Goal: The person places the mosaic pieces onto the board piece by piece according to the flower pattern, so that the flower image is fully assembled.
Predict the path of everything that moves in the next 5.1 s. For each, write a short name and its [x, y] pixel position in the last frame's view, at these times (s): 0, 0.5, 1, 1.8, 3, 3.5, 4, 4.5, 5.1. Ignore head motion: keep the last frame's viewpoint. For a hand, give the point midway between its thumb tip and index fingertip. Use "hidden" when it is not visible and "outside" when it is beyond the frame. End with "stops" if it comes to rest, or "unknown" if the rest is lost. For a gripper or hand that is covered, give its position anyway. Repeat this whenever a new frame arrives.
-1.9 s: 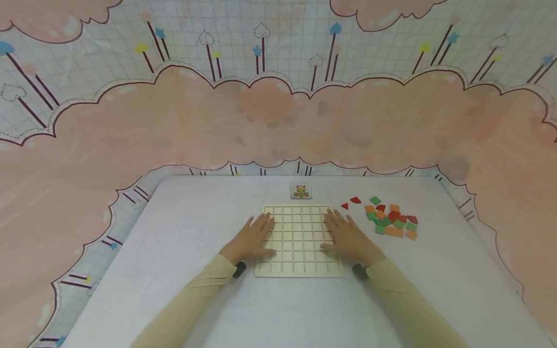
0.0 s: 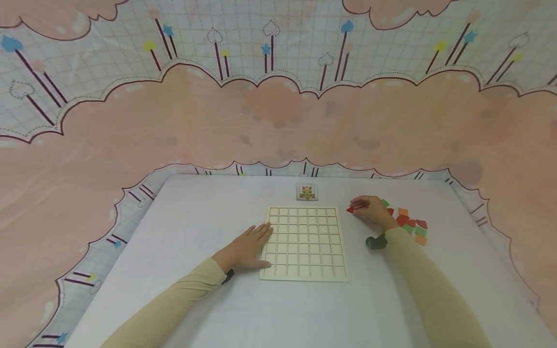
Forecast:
red triangle mosaic piece: [351, 210] [350, 212] [350, 212] [348, 212] [343, 214] [343, 214] [343, 213] [344, 212] [325, 209]
right hand: [346, 208] [344, 210] [345, 212] [343, 213] [343, 213] [337, 214] [337, 214] [337, 214] [317, 212]

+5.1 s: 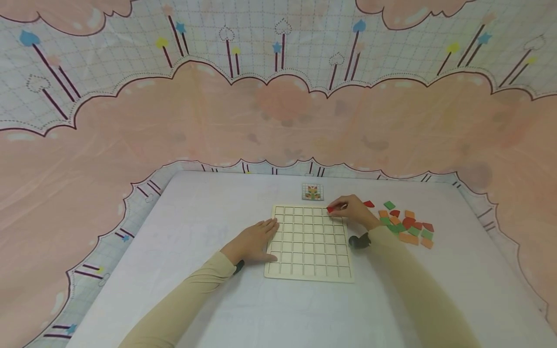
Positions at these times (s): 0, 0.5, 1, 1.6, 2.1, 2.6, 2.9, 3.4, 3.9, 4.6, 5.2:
red triangle mosaic piece: [331, 209] [311, 213] [308, 218] stops
right hand: [323, 211] [304, 216] [302, 218] [302, 218] [303, 217] [325, 205] [345, 200] [369, 200] [367, 201] [354, 207] [360, 211]

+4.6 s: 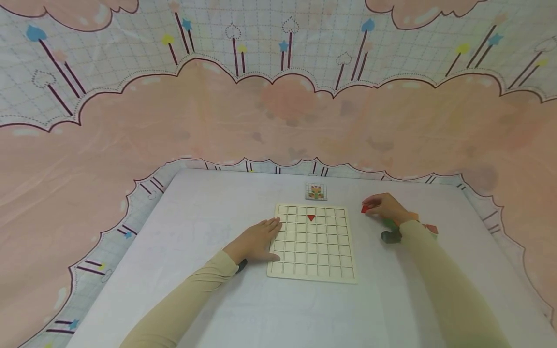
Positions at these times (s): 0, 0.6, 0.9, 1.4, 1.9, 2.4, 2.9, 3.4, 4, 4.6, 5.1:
red quarter-circle mosaic piece: [366, 208] [368, 211] [368, 212] [365, 214] [367, 215] [364, 216] [347, 213] [324, 217] stops
right hand: [358, 208] [363, 212] [364, 213] [356, 214] [361, 216] [360, 217] [342, 215] [320, 219] stops

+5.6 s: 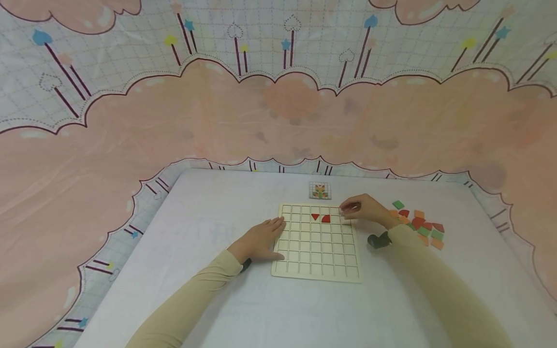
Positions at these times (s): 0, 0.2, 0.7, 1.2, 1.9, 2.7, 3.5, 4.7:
red quarter-circle mosaic piece: [404, 213] [404, 213] [404, 213] [404, 213] [400, 210] [379, 207] [365, 213] [364, 214]
right hand: [336, 213] [355, 210] [391, 209] [399, 211] [395, 212] [374, 206] [360, 214] [358, 214]

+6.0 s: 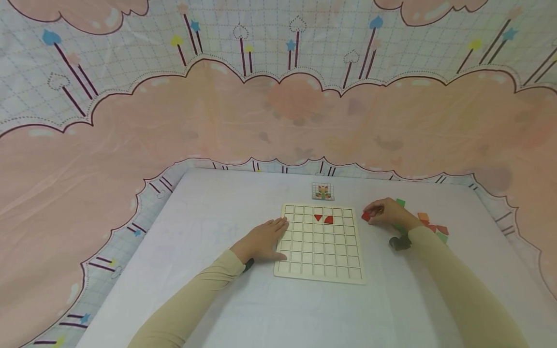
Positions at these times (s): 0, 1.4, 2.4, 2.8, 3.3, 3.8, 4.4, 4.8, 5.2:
red quarter-circle mosaic piece: [366, 217] [310, 215] [308, 219] stops
right hand: [360, 217] [305, 216] [304, 218] [307, 215] [333, 207] [363, 208] [384, 216] [377, 217] [372, 219]

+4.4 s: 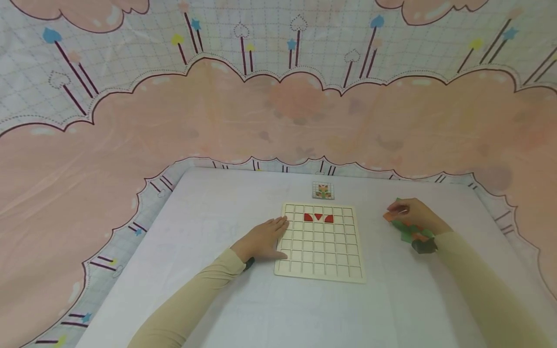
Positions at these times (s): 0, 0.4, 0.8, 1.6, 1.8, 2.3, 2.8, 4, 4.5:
orange square mosaic piece: [389, 217] [386, 217] [382, 218] [375, 219] [374, 220] [373, 220] [363, 217] [330, 227] [329, 228]
right hand: [384, 215] [377, 216] [371, 218] [368, 218] [366, 219] [367, 220] [356, 219] [327, 227] [327, 227]

